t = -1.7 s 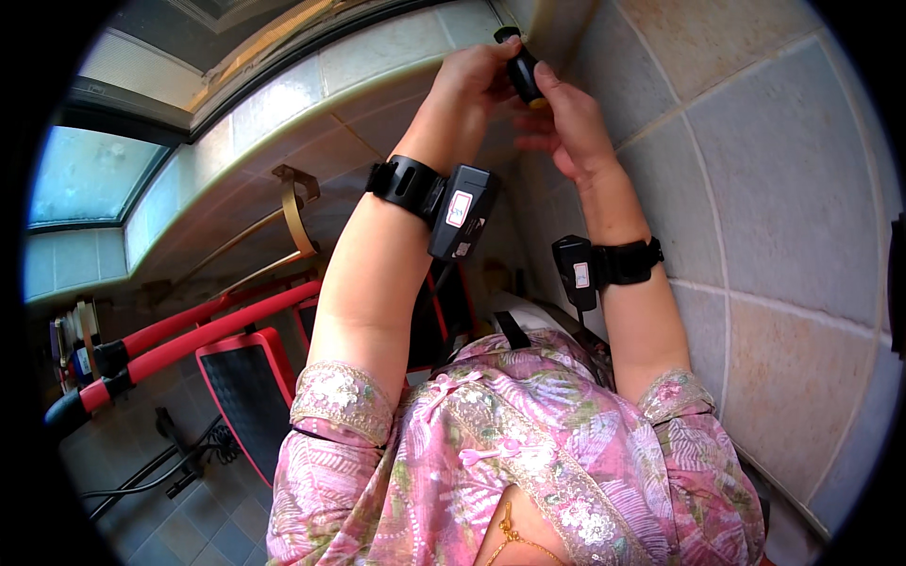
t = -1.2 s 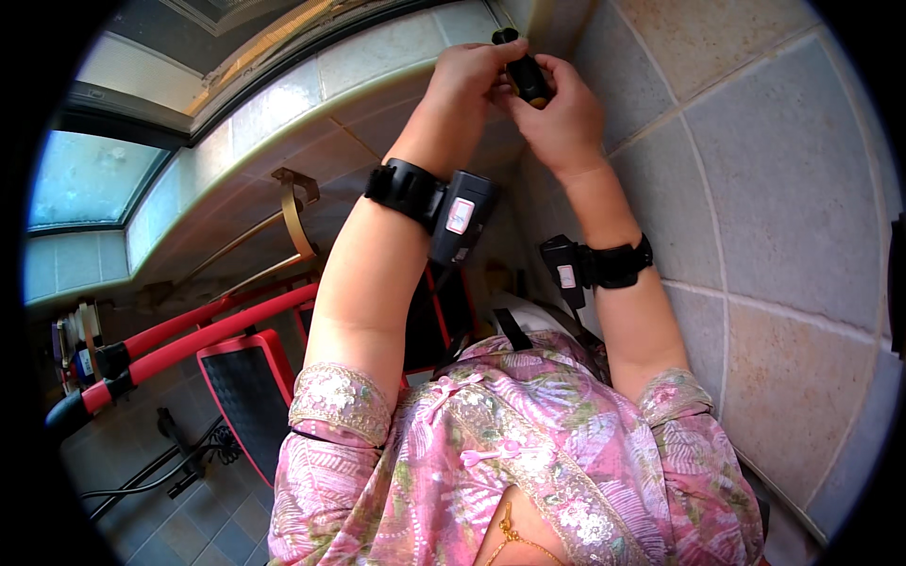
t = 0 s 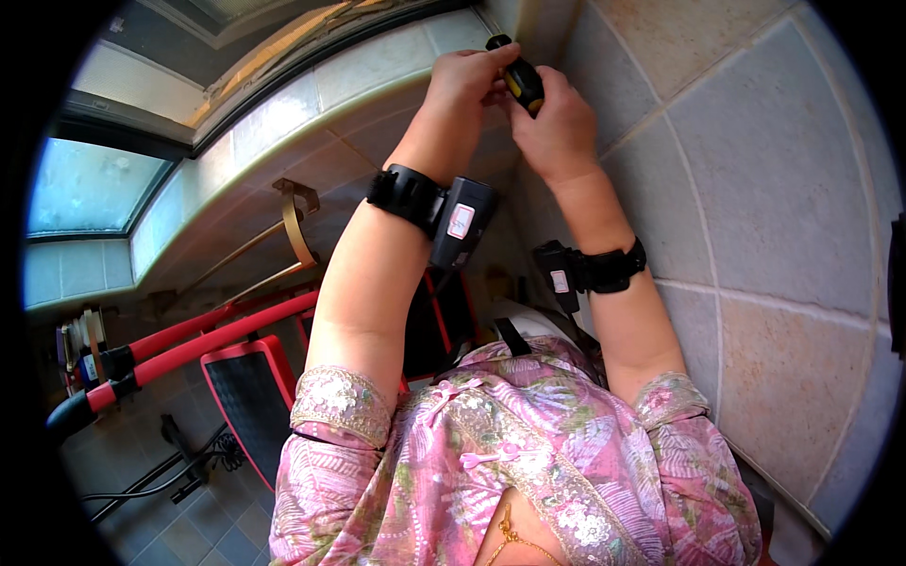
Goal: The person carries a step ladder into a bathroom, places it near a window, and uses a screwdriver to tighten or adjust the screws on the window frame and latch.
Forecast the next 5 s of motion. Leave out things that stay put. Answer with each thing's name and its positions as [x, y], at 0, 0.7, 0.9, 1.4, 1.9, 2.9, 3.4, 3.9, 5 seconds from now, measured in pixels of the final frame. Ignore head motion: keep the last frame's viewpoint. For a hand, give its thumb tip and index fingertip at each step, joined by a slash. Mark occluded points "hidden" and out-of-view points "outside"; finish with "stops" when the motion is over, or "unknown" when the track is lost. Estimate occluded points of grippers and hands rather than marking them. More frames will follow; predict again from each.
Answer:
right hand: [509, 89]/[532, 73] [520, 87]/[536, 74] [527, 78]/[516, 86] [532, 78]/[519, 93] [519, 94]/[538, 79] [502, 105]/[522, 84] [526, 85]/[513, 97] [529, 83]/[521, 104] [525, 84]/[527, 95]

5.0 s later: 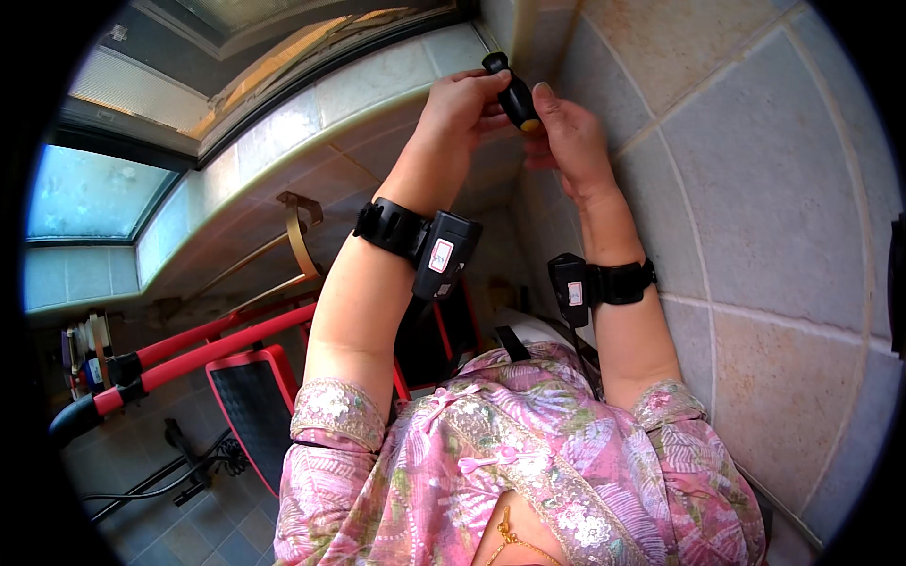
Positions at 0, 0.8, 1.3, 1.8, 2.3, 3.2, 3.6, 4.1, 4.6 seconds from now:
right hand: [523, 100]/[526, 110] [511, 113]/[528, 104] [517, 105]/[524, 107] [512, 108]/[508, 122] [520, 105]/[513, 117] [512, 113]/[535, 107] [515, 114]/[538, 100] [516, 107]/[526, 107] [512, 112]/[517, 114]

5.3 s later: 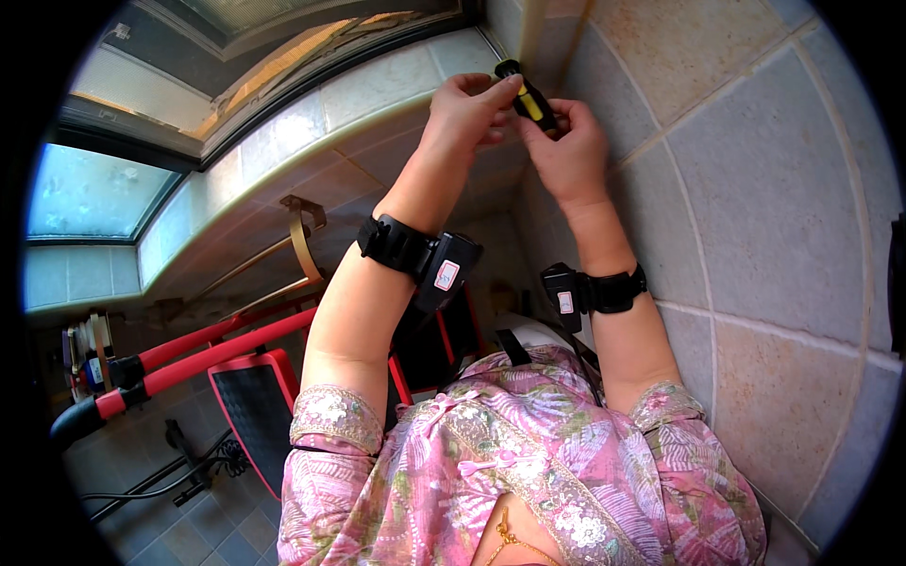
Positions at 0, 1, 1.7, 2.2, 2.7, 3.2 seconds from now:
left hand: [513, 84]/[495, 85] [515, 91]/[504, 87] [516, 87]/[477, 76] [517, 89]/[487, 82] [511, 84]/[501, 86] [508, 82]/[506, 83]
right hand: [515, 118]/[540, 111] [539, 107]/[519, 124] [521, 120]/[526, 119] [532, 116]/[518, 134] [523, 120]/[526, 122] [518, 120]/[535, 112]

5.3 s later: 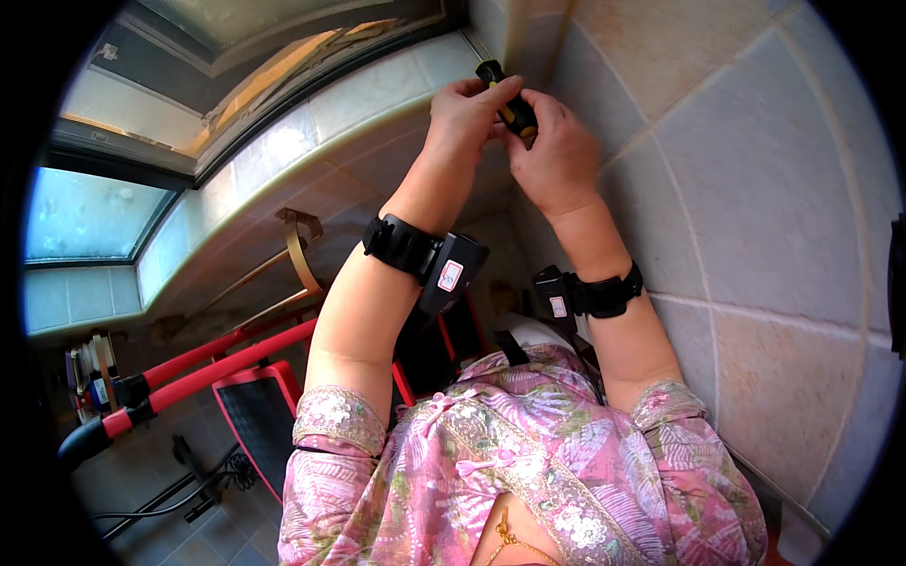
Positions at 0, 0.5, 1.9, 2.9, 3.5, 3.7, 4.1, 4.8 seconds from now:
left hand: [508, 79]/[504, 85] [515, 83]/[489, 81] [493, 77]/[490, 77] [496, 73]/[491, 72] [502, 80]/[472, 73] [500, 88]/[476, 80] [499, 80]/[476, 72] [498, 88]/[497, 74]
right hand: [503, 127]/[531, 98] [517, 124]/[534, 96] [524, 111]/[512, 126] [528, 98]/[532, 101] [527, 103]/[533, 108] [527, 105]/[524, 116] [524, 103]/[531, 107] [517, 111]/[527, 104]

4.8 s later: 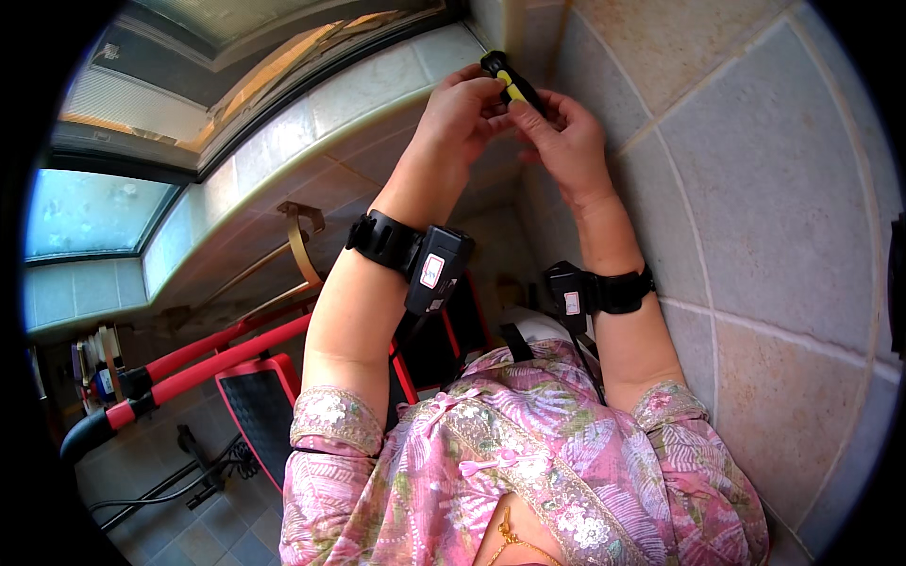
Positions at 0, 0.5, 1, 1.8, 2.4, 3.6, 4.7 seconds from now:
black and yellow screwdriver: [511, 82] [500, 104] [365, 138] [304, 223] [303, 237] [300, 241] [288, 275]
left hand: [498, 80]/[498, 66] [470, 52]/[462, 58] [368, 101]/[368, 105] [296, 198]/[299, 197] [290, 216]/[296, 214] [295, 220]/[294, 220] [292, 254]/[289, 249]
right hand: [516, 104]/[528, 97] [525, 121]/[510, 124] [460, 75]/[459, 76] [486, 18]/[506, 19] [523, 12]/[542, 15] [514, 12]/[535, 11] [501, 37]/[512, 20]

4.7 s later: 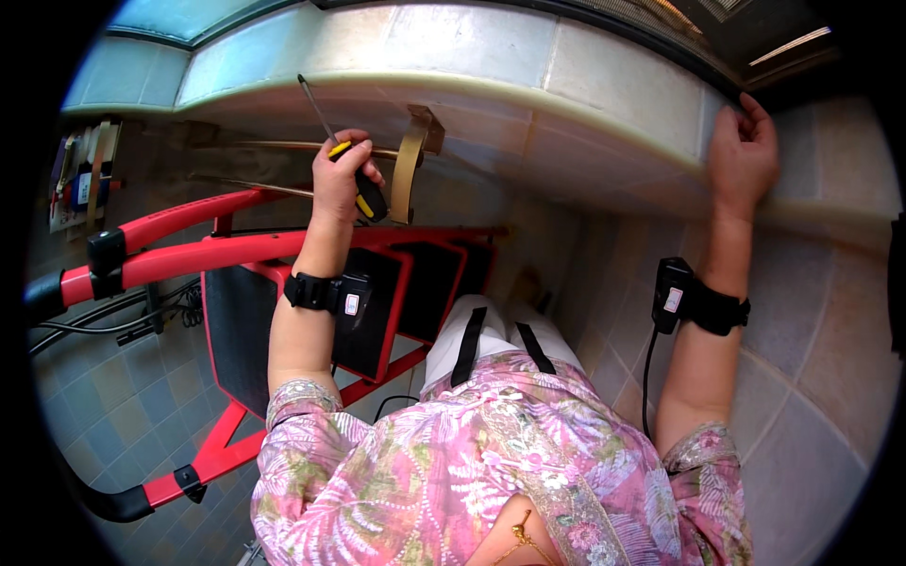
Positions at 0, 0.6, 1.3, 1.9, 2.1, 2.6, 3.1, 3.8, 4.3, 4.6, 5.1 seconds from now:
black and yellow screwdriver: [348, 161] [346, 168] [546, 132] [751, 194] [754, 189] [743, 182] stops
left hand: [367, 141]/[366, 134] [367, 152]/[367, 144] [583, 107]/[578, 98] [759, 186]/[740, 161] [761, 179]/[744, 162] [754, 179]/[738, 157] [750, 181]/[730, 154] stops
right hand: [727, 107]/[739, 99] [727, 125]/[740, 123] [586, 190]/[541, 204] [744, 231]/[764, 224] [751, 224]/[770, 215] [738, 215]/[755, 211] stops

